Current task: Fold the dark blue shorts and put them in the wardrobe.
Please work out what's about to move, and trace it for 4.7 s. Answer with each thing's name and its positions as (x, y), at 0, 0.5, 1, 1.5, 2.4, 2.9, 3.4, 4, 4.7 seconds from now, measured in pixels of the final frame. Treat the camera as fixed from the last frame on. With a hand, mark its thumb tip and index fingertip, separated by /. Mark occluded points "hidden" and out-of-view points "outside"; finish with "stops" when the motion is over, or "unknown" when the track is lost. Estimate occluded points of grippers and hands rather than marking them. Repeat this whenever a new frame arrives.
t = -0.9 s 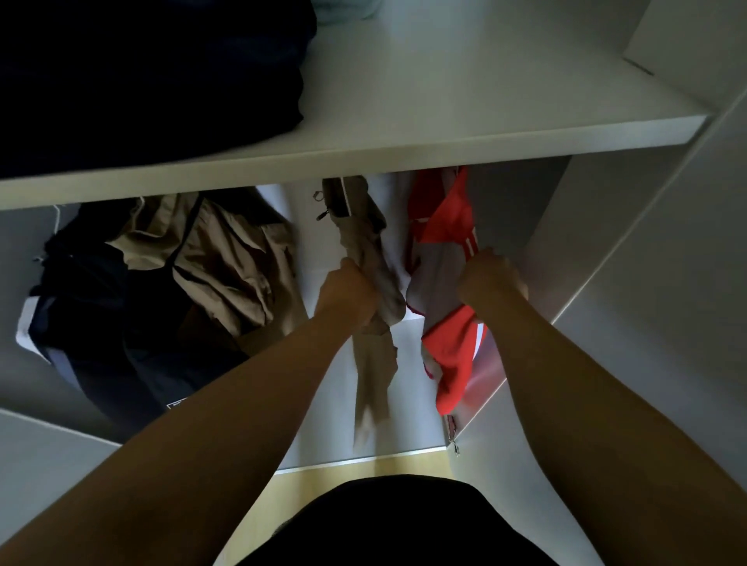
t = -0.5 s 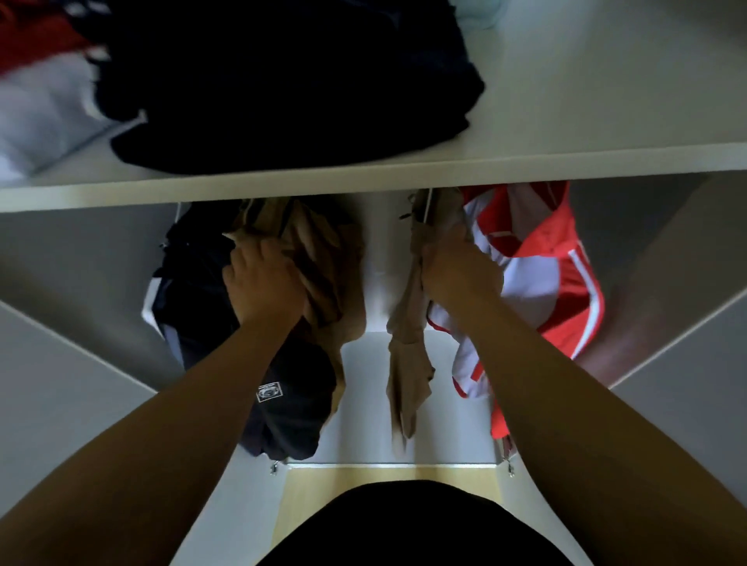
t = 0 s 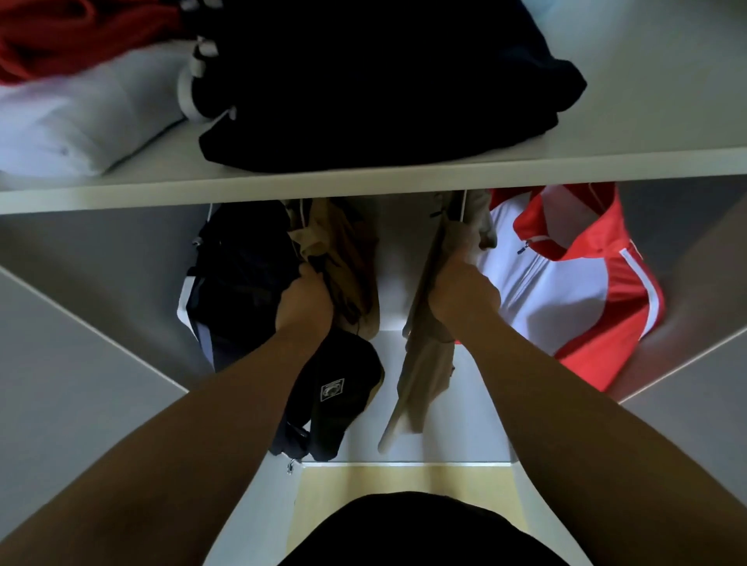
khaki garment: (432, 315) (459, 316) (460, 320) (453, 319) stops
tan and black jacket: (333, 315) (393, 317) (382, 318) (354, 312) (386, 276) (386, 276) (386, 276) (386, 276) hidden
dark navy jacket with white trim: (233, 286) (233, 286) (233, 286) (265, 304) outside outside hidden hidden hidden
white wardrobe door: (70, 391) (70, 391) (70, 391) (70, 391) outside outside (84, 394) (66, 259) (165, 284)
left hand: (313, 284)/(307, 281) (368, 286)/(361, 274) (366, 275)/(355, 276) (293, 316)/(284, 334) outside outside (370, 390)/(374, 287) (368, 314)/(381, 207) outside
right hand: (438, 286)/(467, 241) (486, 273)/(488, 250) (482, 288)/(491, 256) (369, 269)/(374, 282) outside outside (497, 499)/(466, 443) (486, 361)/(475, 310) outside

